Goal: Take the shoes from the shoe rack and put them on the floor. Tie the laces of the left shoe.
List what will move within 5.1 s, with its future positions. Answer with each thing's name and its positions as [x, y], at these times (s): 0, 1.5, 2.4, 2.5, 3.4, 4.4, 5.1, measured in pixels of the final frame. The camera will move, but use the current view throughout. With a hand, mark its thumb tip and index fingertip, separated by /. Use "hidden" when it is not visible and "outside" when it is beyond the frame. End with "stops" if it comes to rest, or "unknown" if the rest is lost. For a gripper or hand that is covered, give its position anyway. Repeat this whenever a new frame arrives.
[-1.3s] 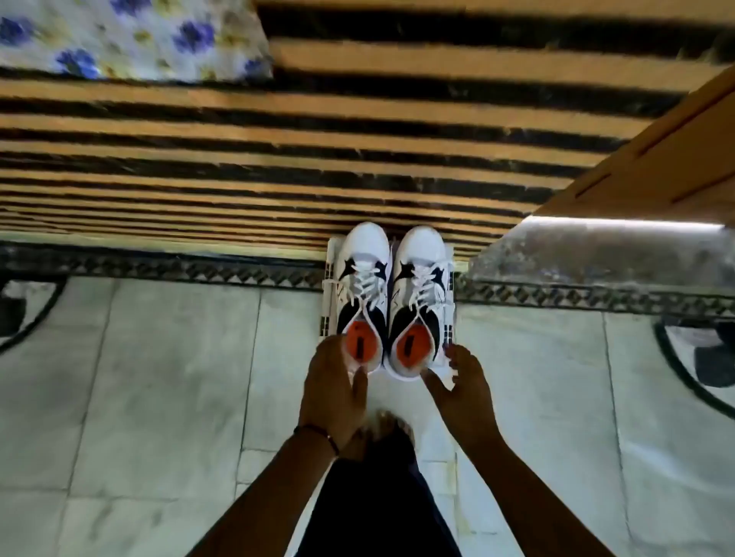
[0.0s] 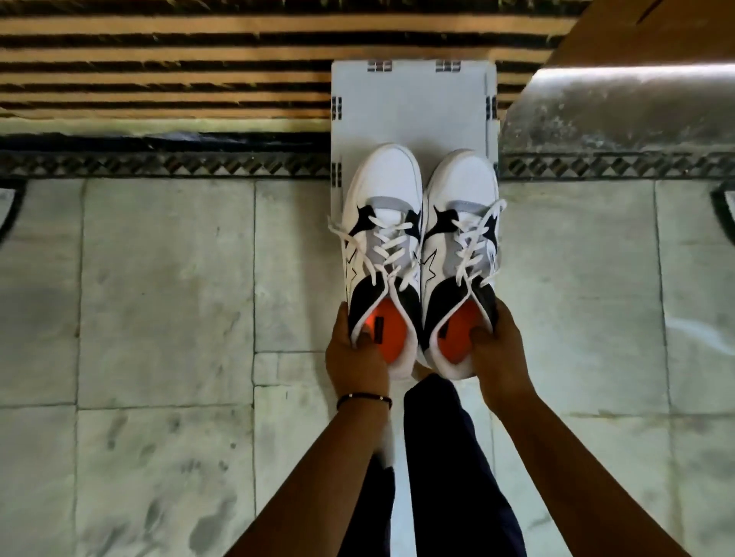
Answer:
white and black sneaker with orange insole: [382, 260] [377, 331] [376, 340] [376, 343] [377, 356] [378, 351] [377, 339]
white and black sneaker with orange insole: [459, 264] [415, 326] [415, 335] stops
left hand: [361, 334]/[349, 303] [376, 347]/[371, 335] [369, 351]/[372, 318] [369, 354]/[380, 325] [380, 321]/[392, 309] [377, 319]/[381, 331] [344, 309]/[335, 285]
right hand: [474, 333]/[469, 299] [425, 349]/[428, 325] [387, 355]/[382, 322] [386, 354]/[378, 323] [373, 332]/[370, 333] [387, 327]/[385, 327] [391, 308]/[397, 307]

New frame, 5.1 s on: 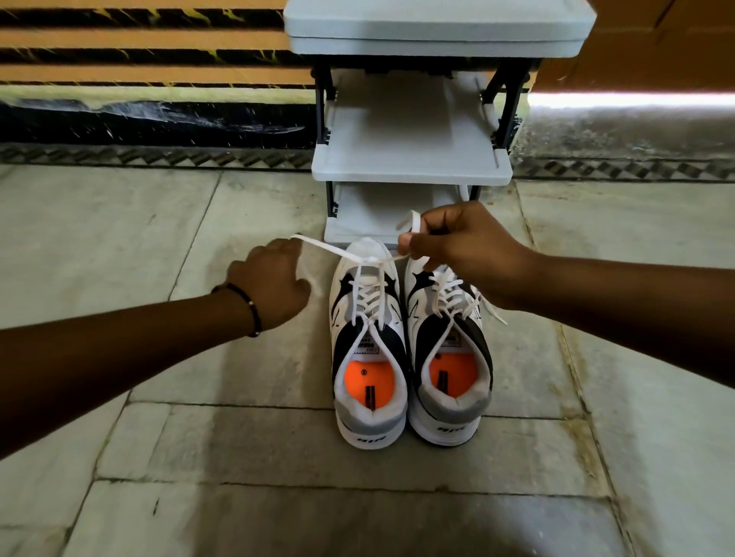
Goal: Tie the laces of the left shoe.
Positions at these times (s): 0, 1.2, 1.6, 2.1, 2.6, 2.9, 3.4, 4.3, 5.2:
left hand: [308, 278]/[298, 241] [354, 286]/[357, 282] [340, 289]/[352, 292] [303, 309]/[308, 322] [306, 317]/[309, 334] [330, 261]/[336, 282] [322, 277]/[329, 287] [358, 294]/[356, 328] [358, 307]/[372, 294]
right hand: [397, 235]/[408, 252] [381, 281]/[378, 281] [390, 291]/[385, 291] [428, 308]/[423, 313] [431, 331]/[429, 327] [382, 267]/[380, 281] [383, 272]/[382, 288] [366, 280]/[359, 286] [377, 298]/[358, 283]

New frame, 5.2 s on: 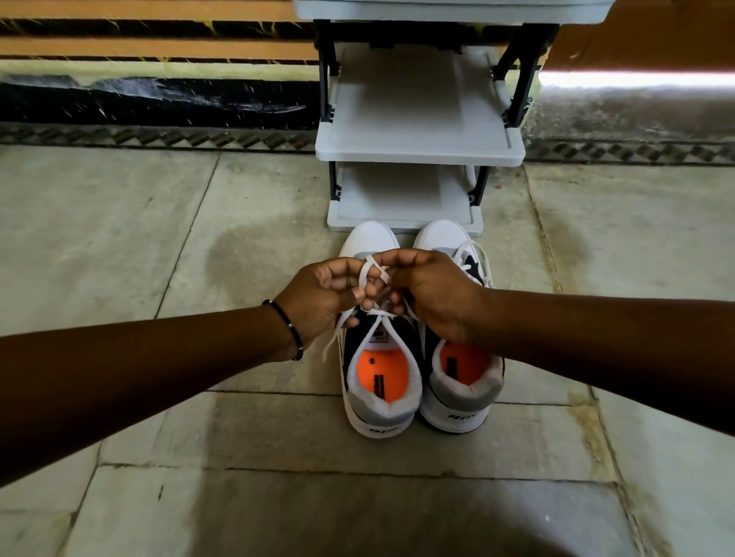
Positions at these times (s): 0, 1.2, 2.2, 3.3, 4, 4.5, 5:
left hand: [366, 291]/[380, 277] [370, 290]/[372, 292] [363, 288]/[365, 278] [367, 297]/[372, 270] [377, 303]/[377, 275] [386, 294]/[391, 289] [368, 266]/[374, 269]
right hand: [385, 283]/[365, 267] [381, 296]/[361, 283] [369, 281]/[365, 285] [374, 296]/[367, 291] [376, 294]/[374, 288] [375, 295]/[383, 292] [375, 296]/[382, 286]

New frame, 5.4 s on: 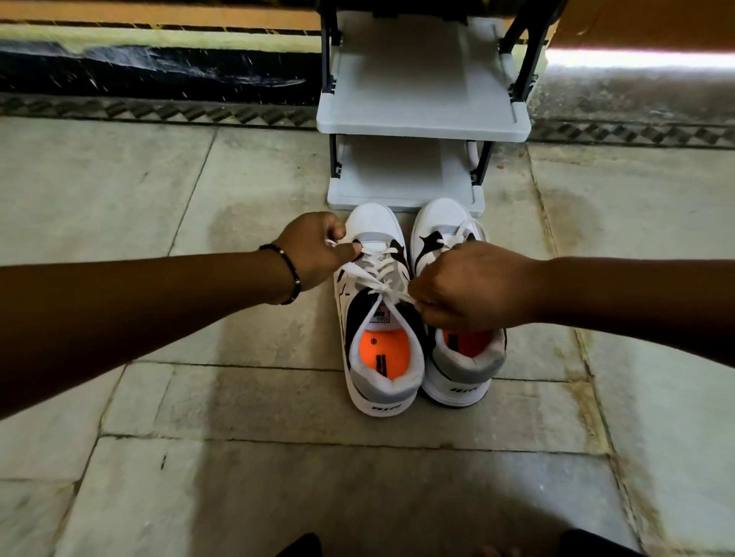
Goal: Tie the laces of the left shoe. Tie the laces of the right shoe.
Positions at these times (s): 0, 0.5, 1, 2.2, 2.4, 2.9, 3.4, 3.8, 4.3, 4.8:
white and black sneaker with orange insole: [379, 310] [375, 311] [375, 312] [367, 283] stops
white and black sneaker with orange insole: [456, 302] [456, 302] [456, 302] [458, 303] [461, 302] [458, 318] [468, 316] [475, 316] [487, 320] [488, 319]
left hand: [364, 244]/[344, 244] [354, 244]/[353, 234] [340, 250]/[353, 236] [461, 258]/[450, 266] [459, 247]/[455, 257] [461, 205]/[483, 215] [532, 188]/[556, 184] [474, 214]/[477, 246] [492, 239]/[504, 244] [508, 245]/[471, 273]
right hand: [413, 304]/[438, 301] [418, 324]/[439, 321] [411, 318]/[431, 313] [471, 278]/[471, 275] [475, 274]/[471, 273] [481, 282]/[472, 276] [464, 257]/[463, 265] [482, 230]/[468, 248] [507, 178]/[484, 194] [514, 184]/[493, 202]

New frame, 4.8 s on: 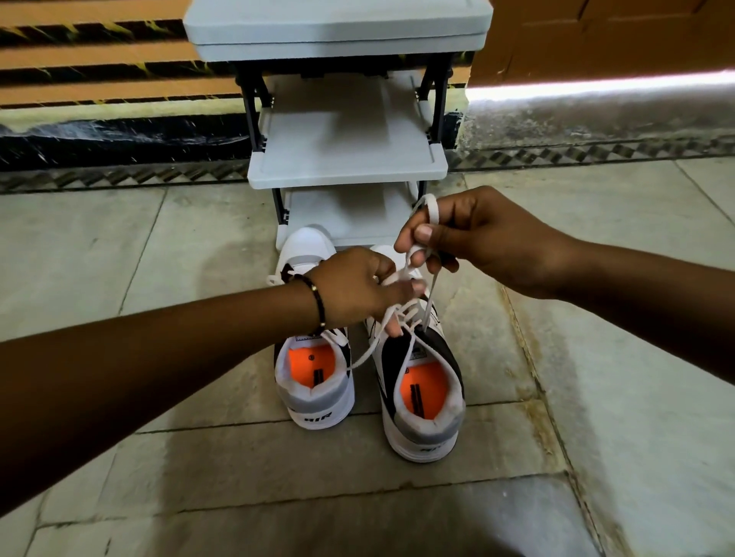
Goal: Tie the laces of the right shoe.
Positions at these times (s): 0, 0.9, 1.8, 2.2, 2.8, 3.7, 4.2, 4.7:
left hand: [424, 282]/[396, 311] [324, 218]/[335, 242] [378, 304]/[395, 280] [400, 270]/[414, 277] [361, 328]/[383, 310] [365, 323]/[375, 326] [354, 318]/[371, 317] [390, 291]/[408, 296]
right hand: [415, 227]/[396, 247] [484, 189]/[468, 216] [415, 293]/[415, 291] [427, 269]/[429, 270] [436, 338]/[427, 315] [457, 334]/[460, 340] [458, 333]/[461, 340] [425, 285]/[406, 288]

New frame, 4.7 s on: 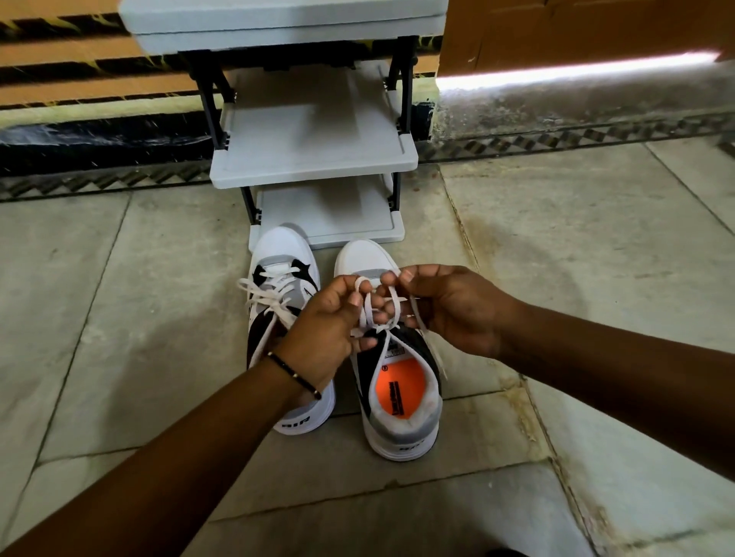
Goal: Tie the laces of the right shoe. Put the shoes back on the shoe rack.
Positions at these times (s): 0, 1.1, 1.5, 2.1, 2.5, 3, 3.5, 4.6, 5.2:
white and black sneaker with orange insole: [286, 325] [286, 325] [286, 325] [286, 325] [286, 325] [286, 325] [286, 325] [292, 336] [300, 338]
white and black sneaker with orange insole: [390, 349] [389, 349] [391, 350] [393, 352] [393, 352] [389, 354] [387, 354] [381, 350] [370, 328]
left hand: [362, 288]/[379, 292] [394, 303]/[381, 303] [382, 282]/[379, 291] [386, 299]/[396, 290] [396, 330]/[388, 303] [370, 303]/[386, 294] [333, 321]/[351, 316] [269, 387]/[264, 368] [301, 370]/[290, 336]
right hand: [398, 279]/[379, 283] [394, 323]/[381, 307] [388, 299]/[382, 300] [393, 294]/[386, 300] [393, 322]/[402, 317] [391, 302]/[401, 303] [454, 308]/[435, 318] [409, 359]/[405, 347] [378, 329]/[377, 304]

